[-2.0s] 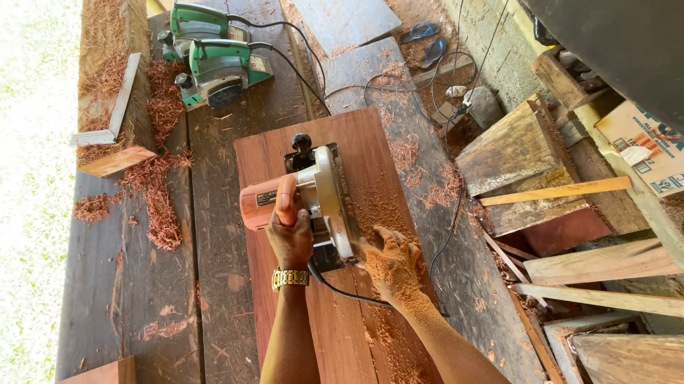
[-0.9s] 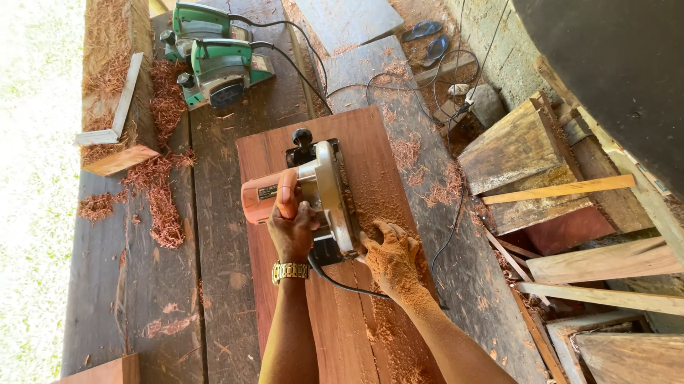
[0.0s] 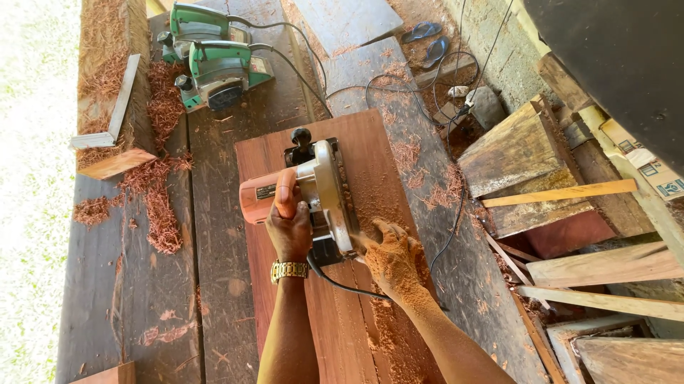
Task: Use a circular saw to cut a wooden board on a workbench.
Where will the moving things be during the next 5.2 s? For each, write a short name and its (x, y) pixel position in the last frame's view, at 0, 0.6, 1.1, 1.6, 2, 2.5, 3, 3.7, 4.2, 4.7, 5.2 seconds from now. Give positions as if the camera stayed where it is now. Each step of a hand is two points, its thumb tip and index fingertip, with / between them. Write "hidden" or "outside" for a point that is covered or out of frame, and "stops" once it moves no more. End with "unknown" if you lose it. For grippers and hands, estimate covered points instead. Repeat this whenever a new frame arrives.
orange and silver circular saw: (310, 195) (310, 193) (310, 192) (309, 190) (307, 189) (306, 187) stops
left hand: (302, 204)/(293, 185) (303, 202)/(294, 186) (303, 200)/(293, 186) (302, 196)/(294, 182) (300, 193)/(292, 180) (299, 192)/(291, 175) (301, 191)/(292, 173) (300, 189)/(293, 175) stops
right hand: (358, 260)/(356, 234) (361, 256)/(360, 236) (359, 257)/(357, 231) (364, 240)/(363, 224) (360, 247)/(359, 223) (357, 246)/(358, 223) (357, 244)/(359, 223) (360, 242)/(359, 221) (361, 241)/(359, 221) (363, 240)/(359, 222) (356, 242)/(353, 217)

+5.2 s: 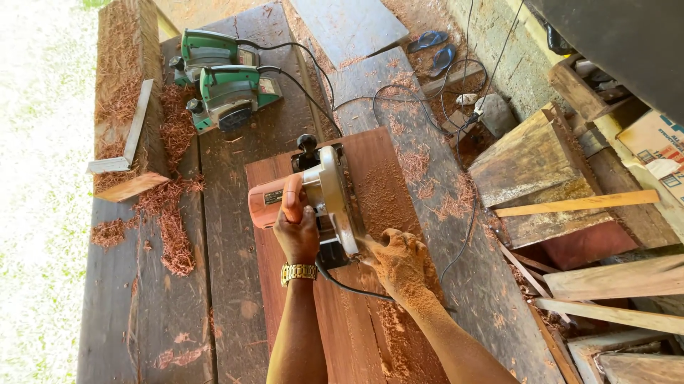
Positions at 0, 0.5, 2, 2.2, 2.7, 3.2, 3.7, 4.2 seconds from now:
right hand: (365, 262)/(362, 237) (365, 261)/(364, 237) (365, 258)/(363, 235) (364, 257)/(361, 233) (363, 257)/(364, 233) (364, 256)/(364, 233) (363, 257)/(364, 232) (409, 234)/(423, 219)

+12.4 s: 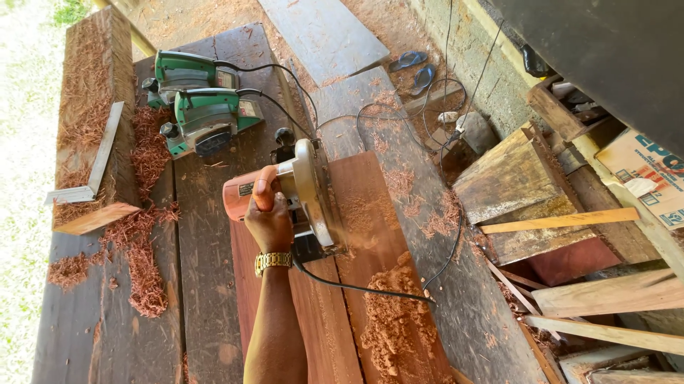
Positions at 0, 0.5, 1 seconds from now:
left hand: (278, 194)/(271, 179) (276, 190)/(272, 183) (271, 199)/(263, 190)

